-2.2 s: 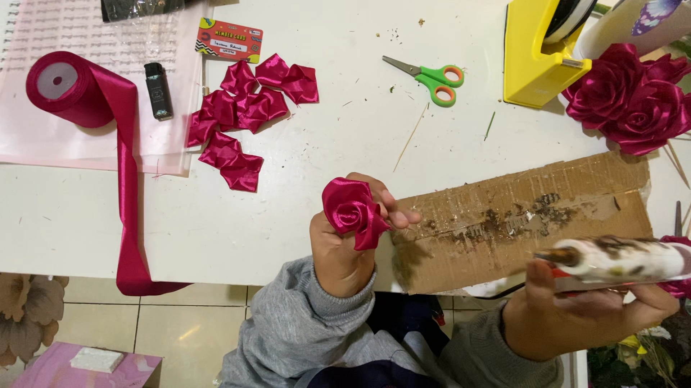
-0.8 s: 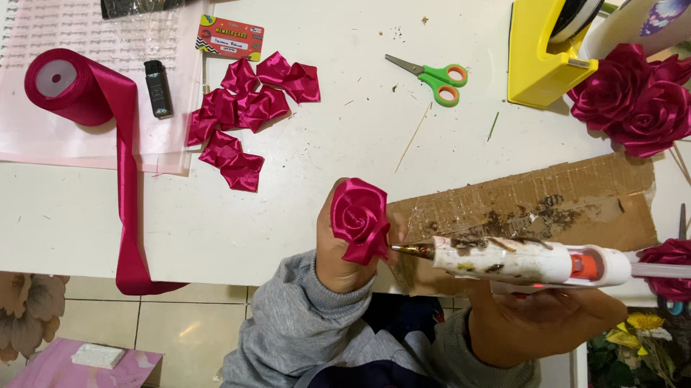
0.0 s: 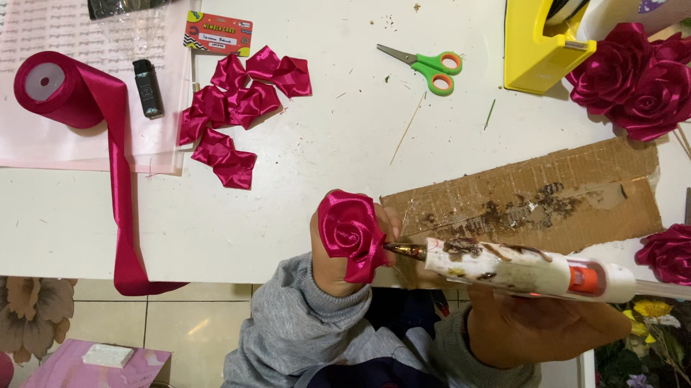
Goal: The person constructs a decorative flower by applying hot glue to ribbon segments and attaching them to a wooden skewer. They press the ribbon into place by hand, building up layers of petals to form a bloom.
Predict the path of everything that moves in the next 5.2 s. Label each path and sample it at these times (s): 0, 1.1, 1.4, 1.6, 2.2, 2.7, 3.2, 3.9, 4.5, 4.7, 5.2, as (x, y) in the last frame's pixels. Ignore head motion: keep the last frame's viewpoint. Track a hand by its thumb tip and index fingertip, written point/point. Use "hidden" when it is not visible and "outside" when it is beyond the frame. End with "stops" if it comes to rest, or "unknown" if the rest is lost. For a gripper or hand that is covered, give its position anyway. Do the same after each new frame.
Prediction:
pink ribbon rose on a wooden skewer: (352, 234) (357, 232) (359, 230) (363, 227) (349, 200) (350, 218) (365, 241) (382, 250) (412, 280) (417, 288) (421, 282)
white hot glue gun: (524, 272) (524, 259) (523, 257) (524, 259) (586, 244) (593, 233) (562, 207) (491, 206) stops
left hand: (402, 264)/(381, 240) (409, 248)/(391, 240) (406, 248)/(388, 235) (398, 236)/(387, 231) (376, 221)/(370, 202) (378, 216)/(382, 215) (371, 232)/(379, 220) (370, 237)/(370, 220) (397, 265)/(395, 249) (403, 271)/(403, 256) (399, 270)/(397, 257)
right hand: (463, 267)/(569, 291) (484, 273)/(566, 284) (482, 269)/(568, 284) (478, 270)/(565, 280) (516, 236)/(605, 273) (524, 236)/(604, 264) (508, 231)/(581, 237) (483, 221)/(540, 196) (426, 274)/(433, 257) (427, 273)/(432, 267) (432, 279)/(443, 266)

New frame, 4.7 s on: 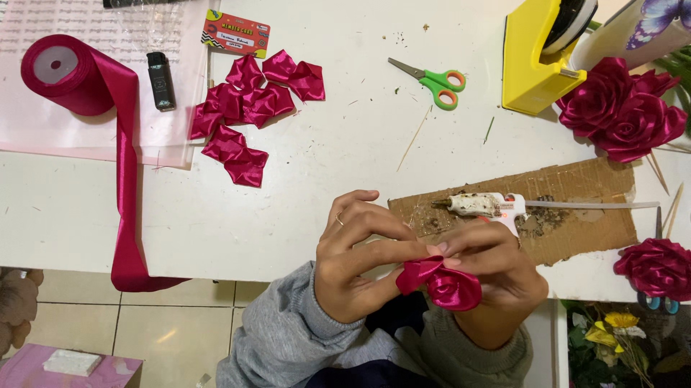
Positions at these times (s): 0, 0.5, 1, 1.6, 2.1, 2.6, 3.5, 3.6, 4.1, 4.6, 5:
pink ribbon rose on a wooden skewer: (441, 282) (441, 278) (435, 275) (433, 270) (436, 274) (443, 272) (430, 272) (430, 273) (437, 269) (436, 256) (440, 251)
left hand: (428, 266)/(429, 251) (424, 265)/(423, 252) (409, 260)/(413, 248) (414, 251)/(412, 243) (428, 266)/(425, 249) (439, 268)/(431, 248) (424, 280)/(433, 244) (425, 280)/(430, 249) (429, 273)/(434, 243) (425, 267)/(429, 242) (428, 254)/(436, 227)
right hand: (449, 268)/(452, 264) (449, 276)/(459, 264) (436, 275)/(447, 260) (435, 282)/(446, 257) (421, 268)/(450, 261) (422, 263)/(453, 262) (438, 282)/(451, 273) (442, 284)/(450, 272) (445, 281)/(457, 274) (452, 274)/(456, 271) (459, 270)/(463, 270)

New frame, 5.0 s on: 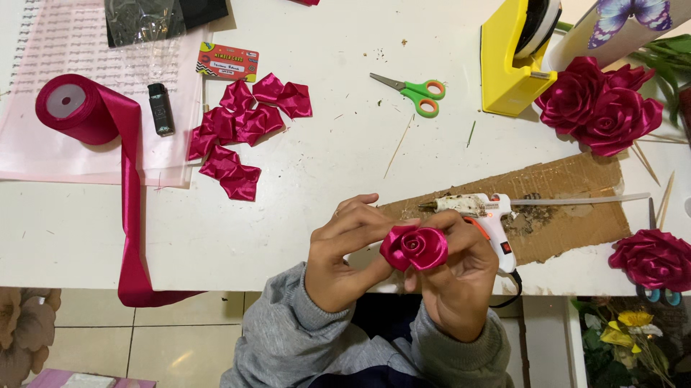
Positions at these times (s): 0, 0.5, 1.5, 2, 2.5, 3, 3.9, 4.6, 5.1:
pink ribbon rose on a wooden skewer: (413, 247) (414, 246) (413, 261) (419, 263) (417, 283) (417, 291) (406, 303) (414, 294) (419, 289)
left hand: (403, 251)/(408, 225) (410, 250)/(404, 224) (405, 258)/(397, 241) (409, 269)/(401, 248) (405, 284)/(406, 265) (408, 293)/(408, 269) (392, 299)/(383, 279) (425, 303)/(410, 259) (421, 282)/(417, 250)
right hand: (430, 263)/(437, 264) (428, 267)/(435, 258) (402, 271)/(431, 264) (406, 278)/(435, 273) (399, 298)/(432, 290) (401, 305)/(431, 302) (385, 284)/(396, 255) (404, 281)/(407, 261) (406, 265)/(409, 255)

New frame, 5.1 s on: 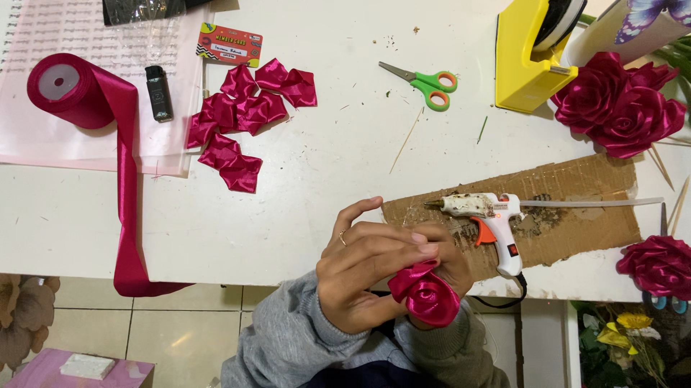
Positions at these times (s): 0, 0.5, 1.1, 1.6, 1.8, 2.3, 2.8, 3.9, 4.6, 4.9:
pink ribbon rose on a wooden skewer: (425, 293) (431, 299) (410, 282) (404, 253) (403, 253) (403, 251) (402, 252) (395, 263) (379, 248) (361, 235)
left hand: (429, 288)/(427, 255) (440, 306)/(432, 264) (390, 261)/(405, 252) (378, 241)/(377, 241) (381, 241)/(378, 239) (391, 241)/(383, 231) (391, 240)/(386, 233) (392, 248)/(397, 234) (395, 243)/(396, 231) (393, 237)/(383, 225)
right hand: (412, 266)/(415, 255) (427, 276)/(421, 258) (413, 277)/(425, 258) (412, 249)/(416, 235) (407, 252)/(414, 237) (406, 245)/(421, 247) (410, 251)/(420, 243) (407, 264)/(415, 252) (395, 263)/(414, 251) (396, 255)/(416, 245)

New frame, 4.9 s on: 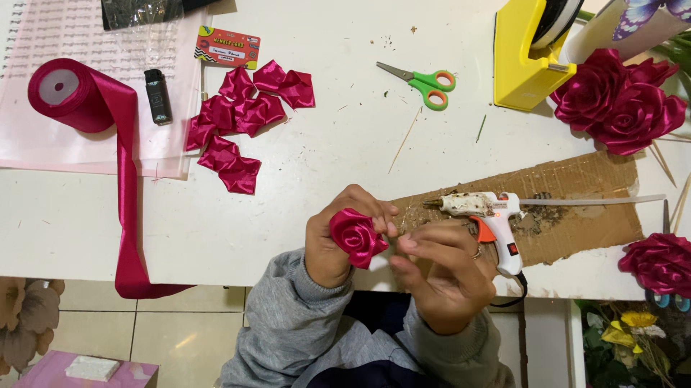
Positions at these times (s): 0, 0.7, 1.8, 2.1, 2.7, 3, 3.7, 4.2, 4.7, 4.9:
pink ribbon rose on a wooden skewer: (357, 237) (372, 228) (400, 273) (402, 273) (408, 270) (406, 268) (341, 257) (339, 260) (345, 260) (345, 262)
white hot glue gun: (489, 210) (489, 210) (489, 210) (489, 210) (489, 210) (489, 210) (487, 214) (498, 216) (546, 236) (519, 256)
left hand: (389, 238)/(379, 227) (391, 237)/(400, 227) (393, 258)/(407, 248) (393, 255)/(402, 249) (399, 258)/(411, 244) (397, 259)/(408, 245) (359, 244)/(371, 250) (358, 246)/(367, 250) (365, 252)/(369, 250) (369, 259)/(372, 250)
right hand: (392, 256)/(412, 246) (391, 247)/(394, 243) (409, 277)/(424, 265) (410, 275)/(426, 275) (412, 283)/(433, 266) (403, 275)/(432, 259) (476, 246)/(508, 231) (484, 247)/(517, 235) (514, 257)/(547, 257) (485, 271)/(547, 229)

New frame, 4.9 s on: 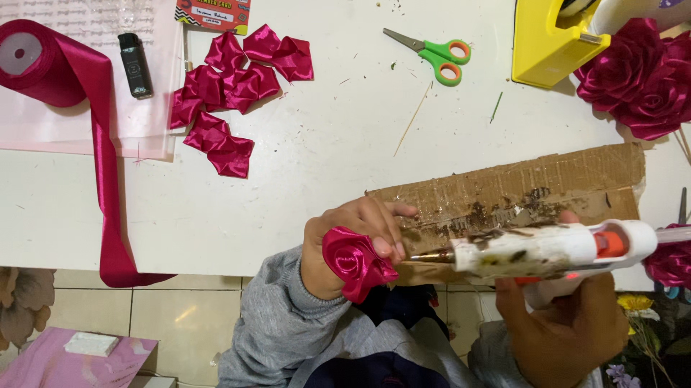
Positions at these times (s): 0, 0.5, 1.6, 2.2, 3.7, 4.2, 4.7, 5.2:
pink ribbon rose on a wooden skewer: (356, 263) (362, 273) (366, 272) (372, 272) (360, 263) (363, 259) (364, 259) (407, 281)
white hot glue gun: (545, 253) (534, 271) (524, 278) (527, 284) (580, 245) (578, 243) (592, 245) (572, 222)
left hand: (383, 259)/(387, 249) (382, 263)/(388, 257) (388, 254)/(386, 251) (395, 253)/(390, 251) (387, 250)/(384, 249) (393, 255)/(388, 246) (393, 240)/(391, 247) (383, 253)/(410, 244)
right hand: (504, 267)/(577, 223) (503, 274)/(568, 246) (509, 284)/(559, 244) (497, 286)/(560, 245) (521, 255)/(584, 232) (518, 256)/(589, 228) (532, 259)/(587, 230) (520, 248)/(553, 234)

